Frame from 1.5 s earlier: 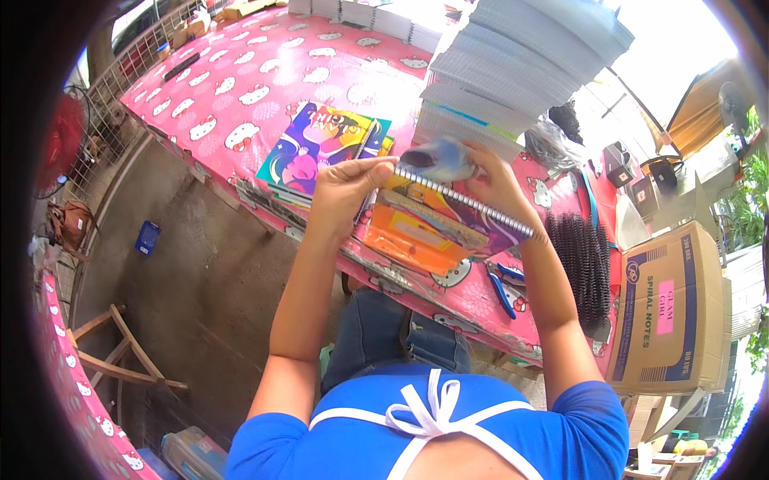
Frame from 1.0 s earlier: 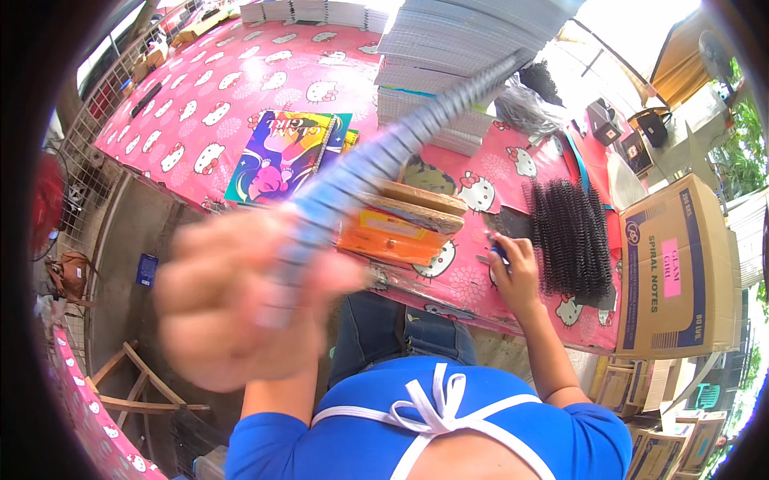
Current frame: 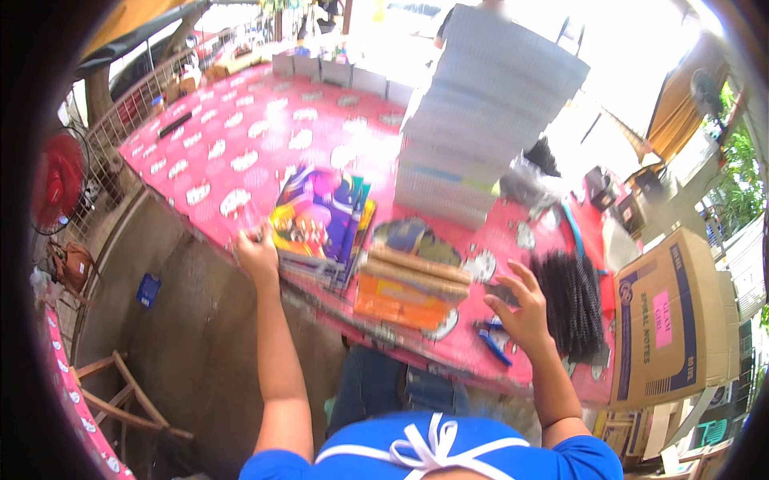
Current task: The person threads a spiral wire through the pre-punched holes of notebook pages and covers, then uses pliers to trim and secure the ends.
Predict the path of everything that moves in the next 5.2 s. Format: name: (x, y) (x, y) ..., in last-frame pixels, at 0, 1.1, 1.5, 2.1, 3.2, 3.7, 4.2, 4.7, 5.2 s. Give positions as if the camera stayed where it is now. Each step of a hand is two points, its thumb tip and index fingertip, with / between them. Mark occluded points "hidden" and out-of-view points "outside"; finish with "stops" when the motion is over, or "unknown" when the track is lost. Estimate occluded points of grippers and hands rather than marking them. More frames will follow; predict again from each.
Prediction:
colorful Glam Girl notebook: hidden (495, 233) (432, 266) (406, 256) (402, 265) (405, 254) (445, 274) (443, 276) (434, 268)
blue and gray slipper: (417, 241) (417, 241) (417, 241) (417, 241) (417, 241) (549, 272) (509, 245) (448, 235) (436, 222)
black spiral coil: hidden hidden hidden (536, 310) (508, 302) (519, 300) (518, 285) (490, 265) (456, 256)
left hand: (266, 222)/(254, 236) (443, 236)/(446, 200) (412, 270)/(363, 216) (484, 286)/(490, 254) (478, 301)/(476, 289) (486, 293)/(473, 276) (444, 275)/(428, 250) (428, 263)/(402, 235) (379, 241)/(373, 217)
right hand: (488, 300)/(500, 280) (498, 280)/(508, 262) (456, 317)/(491, 279) (515, 280)/(519, 262) (476, 246)/(475, 229) (527, 272)/(525, 250) (491, 262)/(490, 239) (474, 248)/(469, 227) (442, 238)/(438, 215)

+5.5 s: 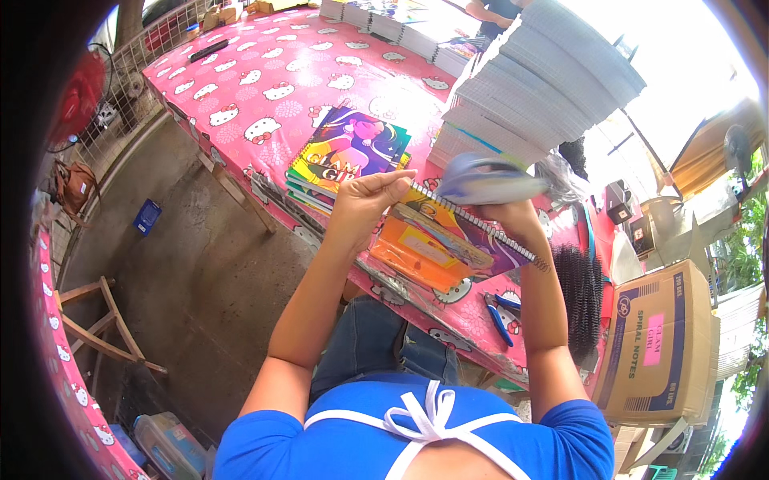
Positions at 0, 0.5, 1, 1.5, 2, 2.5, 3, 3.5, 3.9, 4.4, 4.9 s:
colorful Glam Girl notebook: (459, 228) (486, 201) (453, 205) (430, 151) (342, 162) (331, 159) stops
colorful Glam Girl notebook: hidden hidden hidden hidden hidden (531, 82) (534, 195) (465, 224) (473, 230) (438, 212) (435, 212)
blue and gray slipper: (487, 182) (467, 202) stops
blue-handled pliers: (500, 313) (499, 305) (494, 300) (510, 297) stops
black spiral coil: (477, 221) (498, 203) (488, 231) (431, 116) (373, 172) (377, 171) (384, 169) (393, 166) stops
left hand: (403, 183)/(409, 173) (447, 193)/(428, 171) (455, 272)/(465, 260) (358, 117)/(344, 99) (389, 159)/(370, 129) (450, 49)/(474, 73) (468, 174)/(473, 138) (423, 180)/(391, 134) (439, 190)/(392, 133) (511, 254)/(519, 233) (512, 257)/(510, 244)
right hand: (469, 201)/(463, 172) (483, 317)/(505, 288) (476, 312)/(492, 282) (497, 301)/(507, 282) (612, 82)/(623, 71) (561, 139)/(545, 113) (520, 259)/(527, 246) (473, 276)/(483, 256) (549, 249)/(557, 251) (542, 272)/(546, 253) (533, 269)/(538, 254)

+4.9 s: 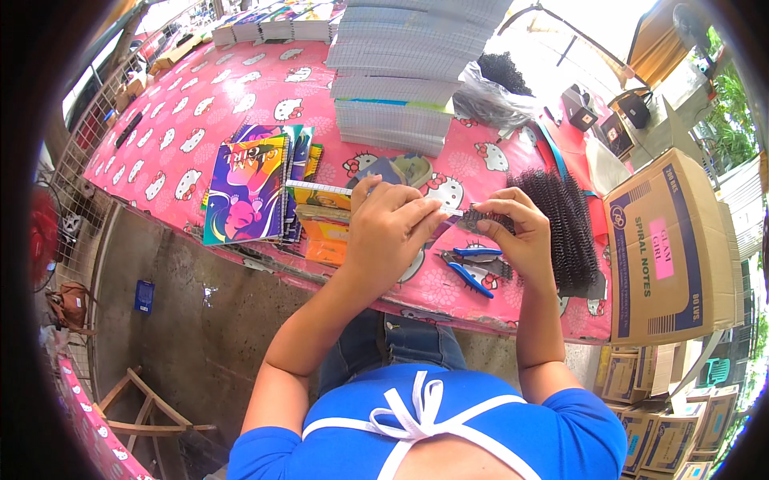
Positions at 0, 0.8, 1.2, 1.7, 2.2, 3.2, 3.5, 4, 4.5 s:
colorful Glam Girl notebook: (345, 202) (350, 203) (352, 210) (349, 196) (389, 212) (388, 209) (382, 204) (250, 171) (328, 203)
blue and gray slipper: (394, 172) (394, 172) (391, 177) (466, 186) (439, 163) (419, 134) (370, 151) (392, 180) (392, 180)
blue-handled pliers: (469, 265) (469, 265) (469, 265) (469, 265) (469, 265) (469, 265) (469, 265) (453, 264) (406, 274)
black spiral coil: (487, 220) (485, 221) (474, 234) (490, 222) (466, 206) (402, 195) (400, 185) (294, 130) (396, 207)
left hand: (442, 218)/(434, 205) (432, 223)/(431, 206) (435, 235)/(430, 218) (437, 224)/(422, 204) (396, 213)/(376, 188) (307, 192)/(304, 172) (300, 182)/(304, 171) (217, 255)/(187, 254) (381, 259)/(379, 248)
right hand: (480, 221)/(479, 203) (452, 215)/(460, 202) (426, 193)/(414, 165) (475, 206)/(477, 171) (446, 182)/(442, 155) (398, 173)/(387, 144) (393, 175)/(385, 145) (444, 284)/(456, 242) (408, 288)/(418, 259)

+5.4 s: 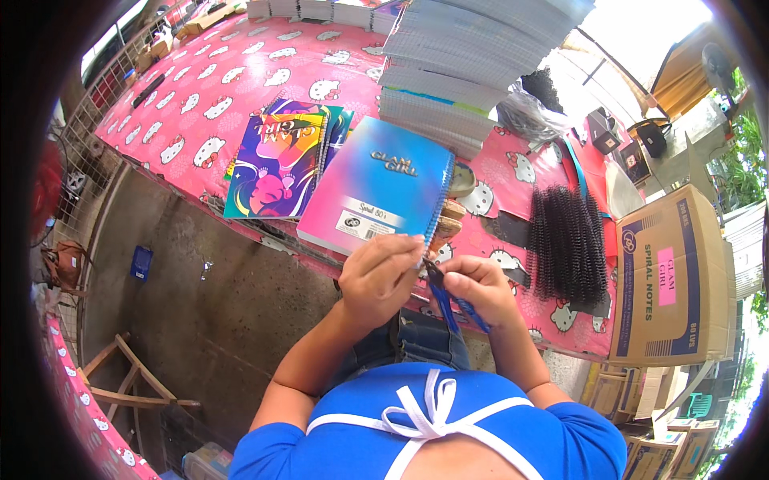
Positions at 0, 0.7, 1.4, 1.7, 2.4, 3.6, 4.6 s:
colorful Glam Girl notebook: (379, 186) (277, 161) stops
blue-handled pliers: (449, 296) (477, 251) (479, 248) (481, 250) (480, 250) (486, 260) (486, 260)
black spiral coil: (442, 200) (241, 155) (240, 148) stops
left hand: (416, 256)/(419, 251) (231, 180)/(227, 185) (299, 222)/(310, 212) (331, 231)/(344, 225) (332, 229)/(346, 225) (350, 246)/(350, 248) (387, 153)/(389, 119)
right hand: (447, 279)/(432, 276) (463, 256)/(476, 241) (465, 256)/(477, 241) (465, 256)/(477, 240) (464, 256)/(477, 241) (490, 195)/(511, 170) (501, 218)/(528, 187)

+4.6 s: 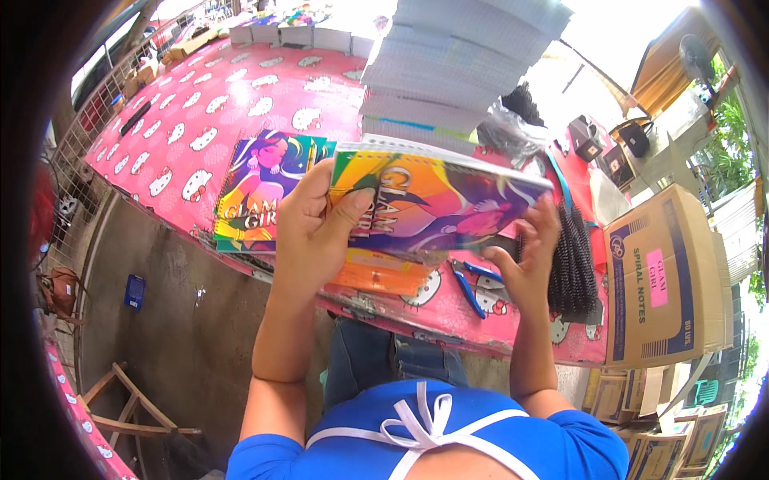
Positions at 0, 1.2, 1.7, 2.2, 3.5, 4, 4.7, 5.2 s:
colorful Glam Girl notebook: (435, 204) (382, 224) (376, 225) (376, 225) (408, 238) (411, 241) (413, 236) (406, 226)
blue and gray slipper: (410, 201) (410, 201) (410, 201) (410, 201) (502, 204) (452, 190) (400, 198) (400, 198)
black spiral coil: hidden (529, 242) (490, 243) (486, 245) (490, 247) (480, 231) (474, 225) (481, 223)
left hand: (368, 191)/(368, 155) (459, 246)/(462, 197) (459, 246)/(456, 232) (453, 243)/(447, 224) (410, 236)/(390, 202) (392, 226)/(367, 203) (379, 219)/(347, 188) (386, 217)/(355, 203)
right hand: (485, 241)/(511, 208) (529, 237)/(538, 233) (494, 250)/(497, 233) (479, 251)/(486, 235) (462, 220)/(462, 196) (445, 210)/(437, 181) (463, 191)/(465, 160) (408, 283)/(437, 214)

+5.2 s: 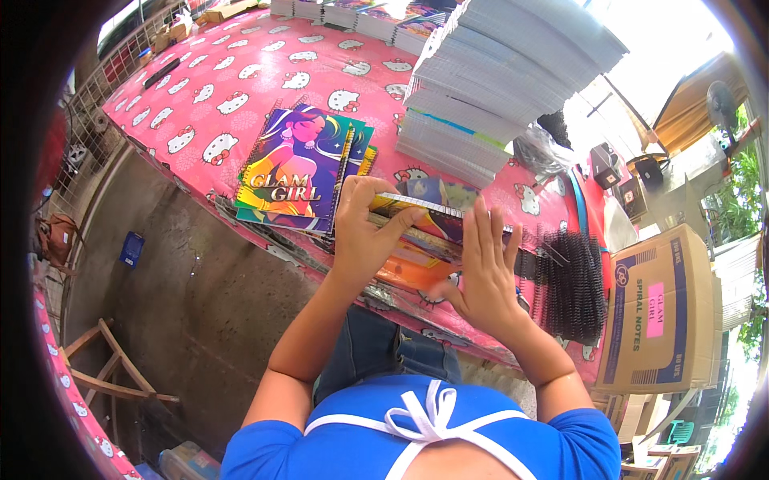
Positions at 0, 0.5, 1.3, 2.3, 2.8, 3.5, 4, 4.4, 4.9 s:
colorful Glam Girl notebook: (439, 224) (449, 231) (434, 231) (389, 188) (397, 210) (283, 175) (278, 161) stops
colorful Glam Girl notebook: hidden hidden hidden hidden hidden hidden outside (477, 155) (426, 227)
blue and gray slipper: (440, 193) (439, 191) (503, 166) (436, 193) stops
blue-handled pliers: (490, 288) (490, 288) (490, 288) (497, 271) (459, 314) (510, 300) stops
black spiral coil: (511, 233) (497, 232) (466, 223) (463, 191) (459, 221) (328, 173) (335, 165) stops
left hand: (421, 212)/(392, 193) (421, 218)/(408, 184) (374, 193)/(368, 170) (422, 267)/(433, 256) (421, 268)/(429, 264) (334, 95)/(335, 62) (342, 74)/(355, 74) (440, 149)/(435, 112) (389, 208)/(329, 153)
right hand: (432, 280)/(471, 217) (462, 216)/(460, 192) (459, 200)/(451, 168) (485, 288)/(498, 264) (465, 304)/(439, 297) (545, 182)/(558, 158) (579, 18)/outside (518, 235)/(550, 188) (451, 280)/(477, 241)

